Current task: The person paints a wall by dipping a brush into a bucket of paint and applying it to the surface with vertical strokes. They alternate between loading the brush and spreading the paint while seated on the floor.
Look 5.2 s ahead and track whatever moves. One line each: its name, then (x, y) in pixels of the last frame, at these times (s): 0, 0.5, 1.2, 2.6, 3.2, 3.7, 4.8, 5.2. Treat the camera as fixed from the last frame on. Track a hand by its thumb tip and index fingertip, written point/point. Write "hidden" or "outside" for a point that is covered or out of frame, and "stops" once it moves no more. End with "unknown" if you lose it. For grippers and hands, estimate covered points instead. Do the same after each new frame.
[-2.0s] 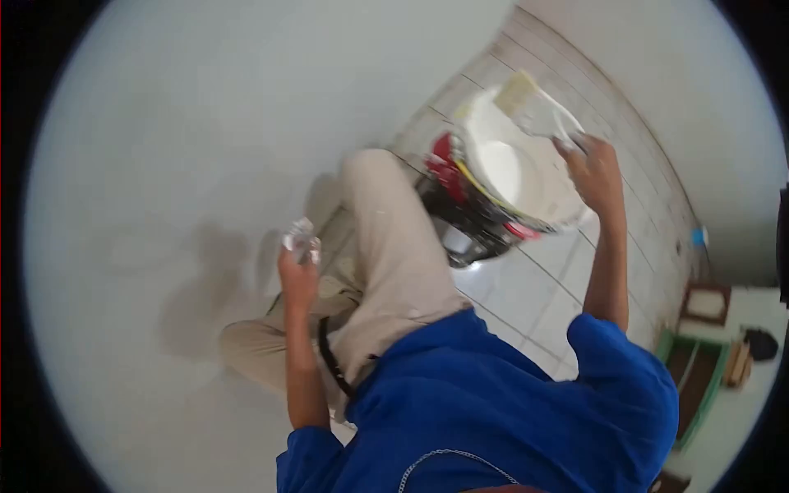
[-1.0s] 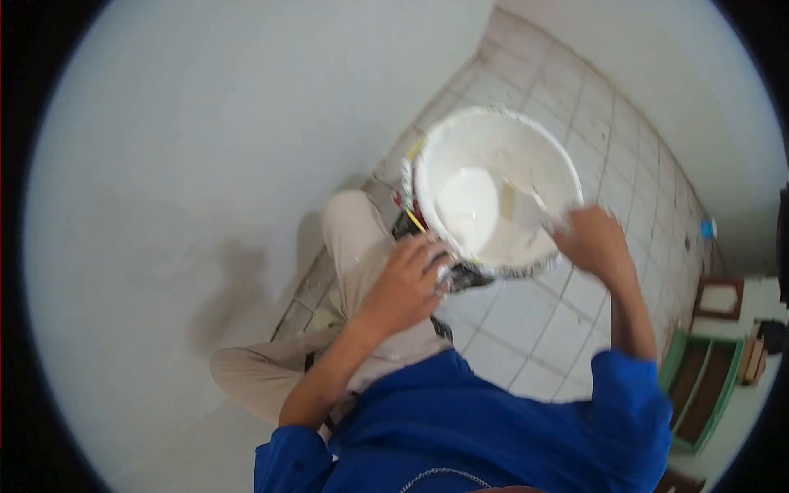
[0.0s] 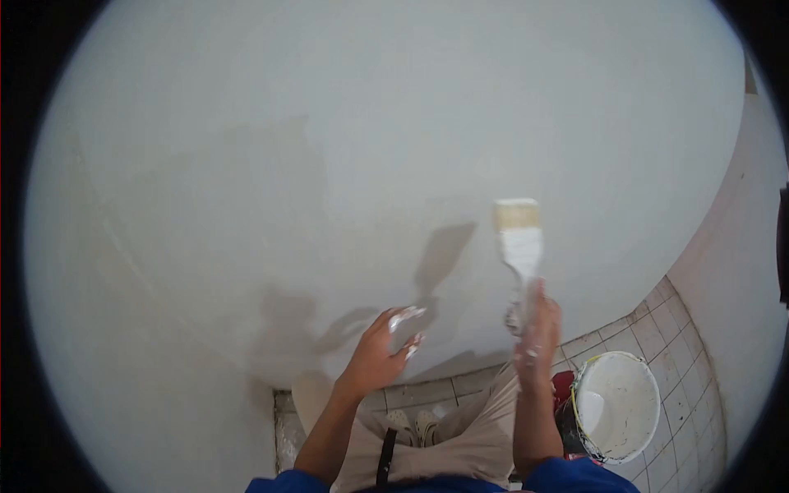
wide white paintbrush: (521, 250) (442, 234) (459, 268) (412, 278) (449, 262) (456, 282) (432, 296) (409, 275)
left hand: (419, 336)/(417, 310) (401, 350)/(399, 331) (408, 355)/(406, 337) (403, 367)/(404, 350) (409, 368)/(409, 351) (416, 367)/(416, 349) (381, 364)/(378, 350) (382, 369)/(382, 354)
right hand: (537, 283)/(520, 290) (448, 264)/(439, 280) (465, 301)/(456, 309) (418, 305)/(408, 312) (451, 287)/(442, 304) (460, 307)/(449, 322) (441, 313)/(432, 325) (397, 305)/(395, 314)

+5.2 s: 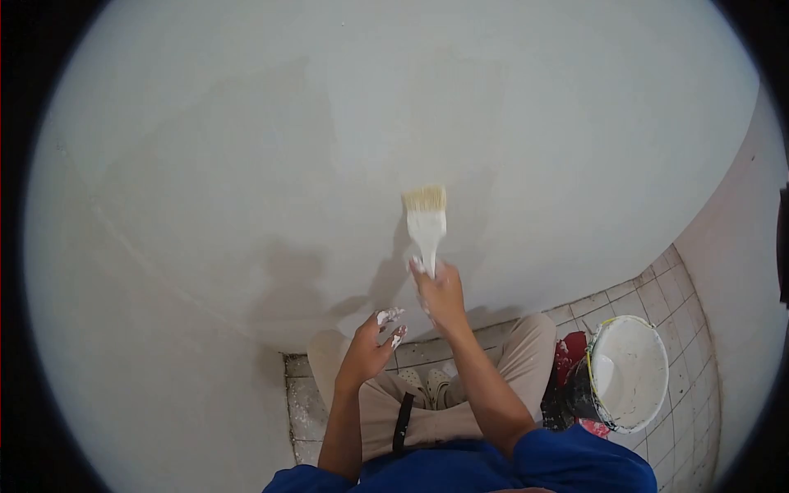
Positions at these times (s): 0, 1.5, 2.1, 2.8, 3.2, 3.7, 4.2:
wide white paintbrush: (427, 229) (611, 396) (632, 396) (646, 294) (410, 139) (391, 129) (397, 173)
left hand: (399, 332)/(397, 315) (589, 393)/(600, 381) (587, 394)/(600, 379) (490, 332)/(493, 305) (377, 329)/(373, 306) (349, 329)/(344, 306) (354, 332)/(350, 310)
right hand: (414, 263)/(412, 272) (615, 398)/(620, 394) (641, 406)/(644, 413) (641, 328)/(635, 325) (417, 180)/(412, 186) (398, 173)/(395, 186) (407, 212)/(398, 217)

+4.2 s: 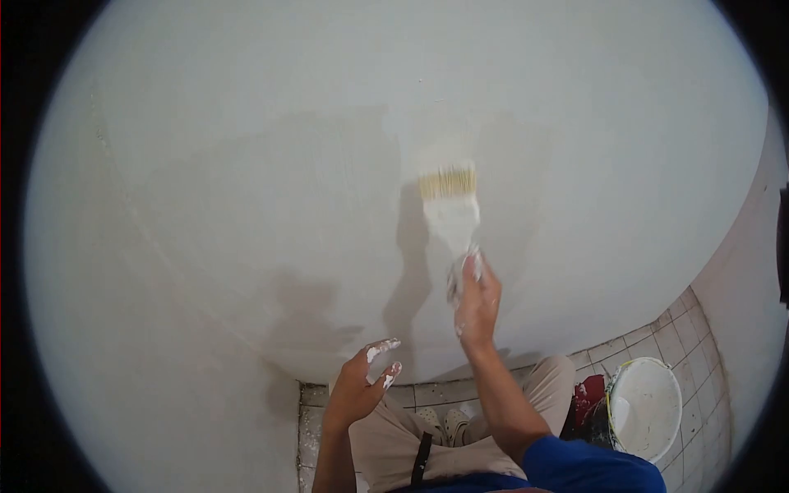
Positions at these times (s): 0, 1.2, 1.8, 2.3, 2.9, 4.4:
wide white paintbrush: (454, 222) (415, 239) (443, 225) (443, 246) (413, 219) (460, 195)
left hand: (397, 367)/(393, 346) (406, 374)/(403, 354) (414, 379)/(411, 358) (418, 376)/(416, 357) (412, 377)/(408, 358) (395, 353)/(391, 339)
right hand: (462, 259)/(451, 263) (425, 278)/(433, 254) (444, 263)/(430, 271) (446, 279)/(437, 296) (414, 254)/(409, 270) (462, 237)/(449, 245)

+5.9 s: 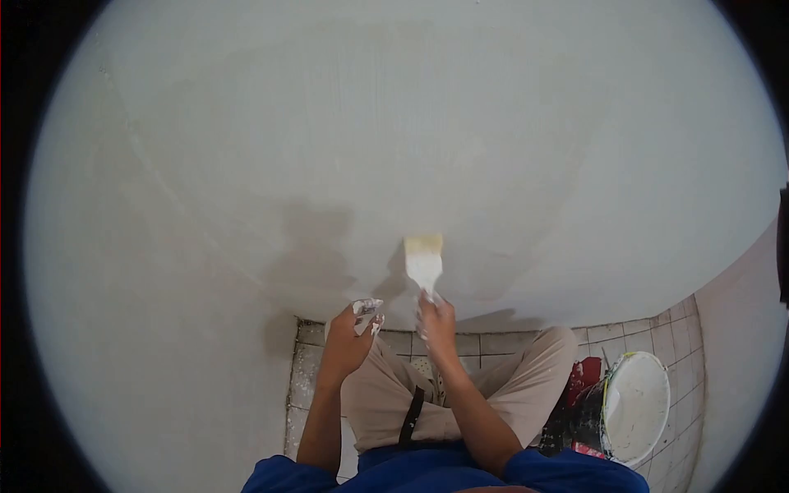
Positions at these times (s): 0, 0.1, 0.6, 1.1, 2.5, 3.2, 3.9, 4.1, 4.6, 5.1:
wide white paintbrush: (424, 269) (443, 293) (474, 178) (508, 119) (472, 261) (502, 272) (526, 294) (623, 205) (547, 259) (518, 270)
left hand: (379, 318)/(375, 305) (378, 318)/(374, 306) (401, 314)/(400, 301) (403, 313)/(401, 298) (408, 306)/(408, 292) (434, 309)/(434, 295) (441, 309)/(445, 295) (443, 310)/(447, 295) (431, 306)/(435, 290) (438, 304)/(434, 291)
right hand: (425, 294)/(417, 304) (438, 305)/(431, 315) (469, 215)/(458, 234) (506, 171)/(489, 195) (475, 283)/(472, 298) (506, 287)/(498, 300) (533, 303)/(522, 317) (618, 246)/(600, 254) (541, 298)/(544, 287) (516, 301)/(521, 294)

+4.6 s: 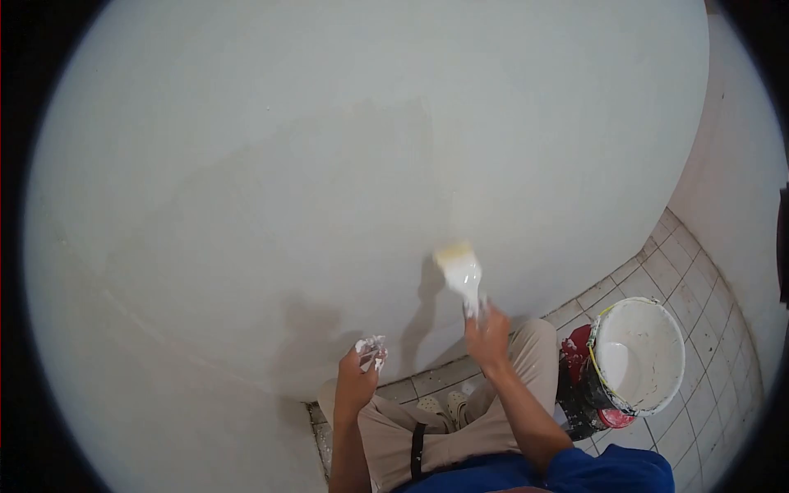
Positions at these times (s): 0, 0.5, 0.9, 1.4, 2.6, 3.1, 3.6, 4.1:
wide white paintbrush: (464, 275) (444, 294) (346, 155) (395, 276) (392, 310) (446, 249) (461, 188) (484, 159)
left hand: (380, 355)/(379, 340) (382, 351)/(378, 342) (368, 362)/(368, 346) (353, 365)/(350, 355) (359, 365)/(356, 355) (370, 307)/(366, 295) (382, 246)/(374, 219) (382, 241)/(373, 201)
right hand: (472, 310)/(473, 298) (454, 321)/(457, 313) (356, 201)/(356, 211) (404, 290)/(403, 307) (397, 321)/(399, 337) (454, 268)/(454, 289) (466, 212)/(466, 235) (490, 191)/(490, 218)

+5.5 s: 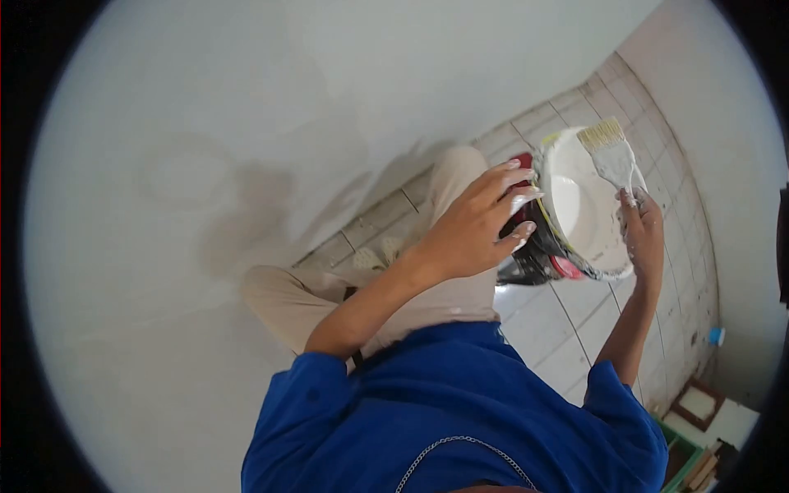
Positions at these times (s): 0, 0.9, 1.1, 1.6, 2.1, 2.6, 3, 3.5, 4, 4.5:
wide white paintbrush: (614, 163) (589, 211) (587, 214) (606, 114) (345, 103) outside (372, 155) (324, 84) hidden (339, 169)
left hand: (529, 229)/(535, 194) (544, 239)/(543, 225) (541, 243)/(544, 222) (366, 186)/(367, 161) (284, 217)/(280, 203) (307, 204)/(305, 187) (287, 213)/(284, 197) (291, 206)/(287, 188) (244, 206)/(240, 188) (238, 233)/(235, 219)
right hand: (622, 194)/(617, 198) (592, 223)/(601, 204) (595, 223)/(604, 224) (617, 158)/(602, 152) (358, 126)/(354, 139) (336, 9)/(330, 44) (377, 163)/(381, 182) (330, 113)/(339, 140) unknown

